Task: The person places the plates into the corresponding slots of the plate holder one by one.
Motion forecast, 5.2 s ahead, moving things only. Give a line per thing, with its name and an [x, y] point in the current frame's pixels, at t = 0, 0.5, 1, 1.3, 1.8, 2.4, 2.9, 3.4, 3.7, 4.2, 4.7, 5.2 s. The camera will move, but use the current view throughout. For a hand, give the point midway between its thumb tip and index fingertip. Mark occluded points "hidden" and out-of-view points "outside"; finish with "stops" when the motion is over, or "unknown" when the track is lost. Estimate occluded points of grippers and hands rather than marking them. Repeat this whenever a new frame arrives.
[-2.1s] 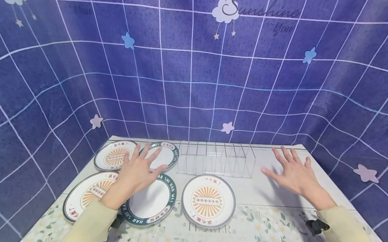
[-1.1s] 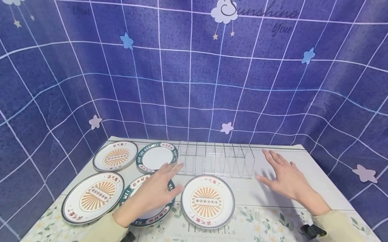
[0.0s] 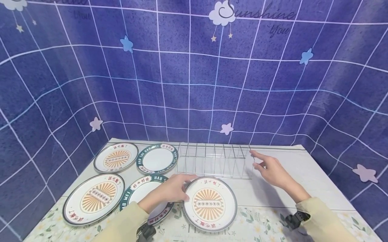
white plate with orange sunburst: [210, 204] [212, 204] [214, 203] [214, 202] [213, 199] [207, 194] [196, 183] [178, 163] [172, 158] [166, 153] [172, 153] [177, 151]
left hand: [189, 188] [192, 188] [195, 187] [196, 183] [197, 181] [195, 181] [182, 174] [164, 158] [158, 154] [153, 150] [162, 150] [167, 148]

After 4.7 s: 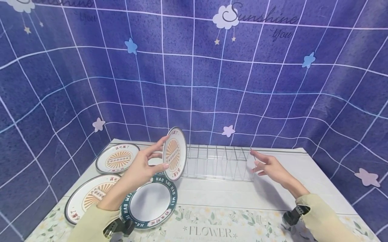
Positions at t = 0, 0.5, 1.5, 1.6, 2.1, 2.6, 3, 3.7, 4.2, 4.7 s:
white plate with orange sunburst: [175, 154] [180, 152] [182, 152] stops
left hand: [165, 151] [170, 149] [174, 148] [175, 148] [176, 148] [177, 147] [177, 147] [177, 147] [173, 148] [149, 166]

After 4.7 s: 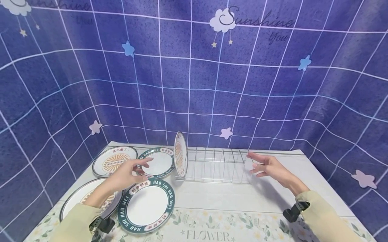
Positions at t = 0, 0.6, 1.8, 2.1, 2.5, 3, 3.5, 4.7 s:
white plate with green rim: [147, 205] [147, 205] [163, 214] [169, 216] [176, 217] [183, 218] [189, 216] [200, 211]
left hand: [146, 169] [137, 181] [147, 193] [151, 196] [156, 199] [160, 198] [168, 199] [182, 196]

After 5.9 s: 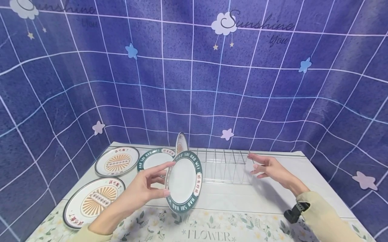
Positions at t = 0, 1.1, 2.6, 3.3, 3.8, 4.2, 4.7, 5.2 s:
white plate with green rim: [184, 181] [183, 167] [192, 157] stops
left hand: [168, 177] [175, 167] [188, 159] [189, 156] [188, 155] [189, 154] [188, 154] [186, 155]

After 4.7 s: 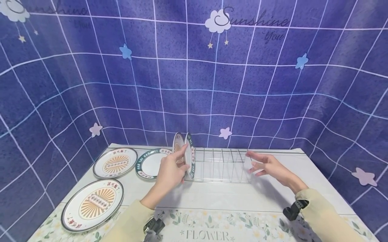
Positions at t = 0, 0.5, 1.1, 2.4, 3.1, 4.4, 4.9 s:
white plate with orange sunburst: [92, 205] [92, 205] [92, 205] [92, 205] [92, 205] [95, 205] [114, 207]
left hand: [185, 154] [183, 155] [181, 158] [149, 166] [115, 176] [87, 188] [100, 193]

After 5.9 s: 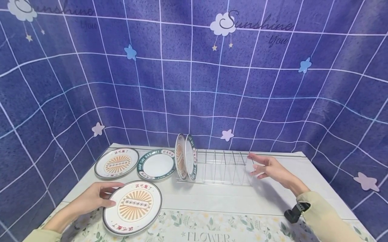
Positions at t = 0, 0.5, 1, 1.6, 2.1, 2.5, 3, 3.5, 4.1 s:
white plate with orange sunburst: [132, 208] [137, 206] [145, 208] [151, 206] [154, 207] [155, 207] [157, 207] [163, 209] [178, 203]
left hand: [116, 195] [119, 191] [126, 193] [130, 189] [132, 189] [133, 190] [135, 193] [142, 196] [158, 191]

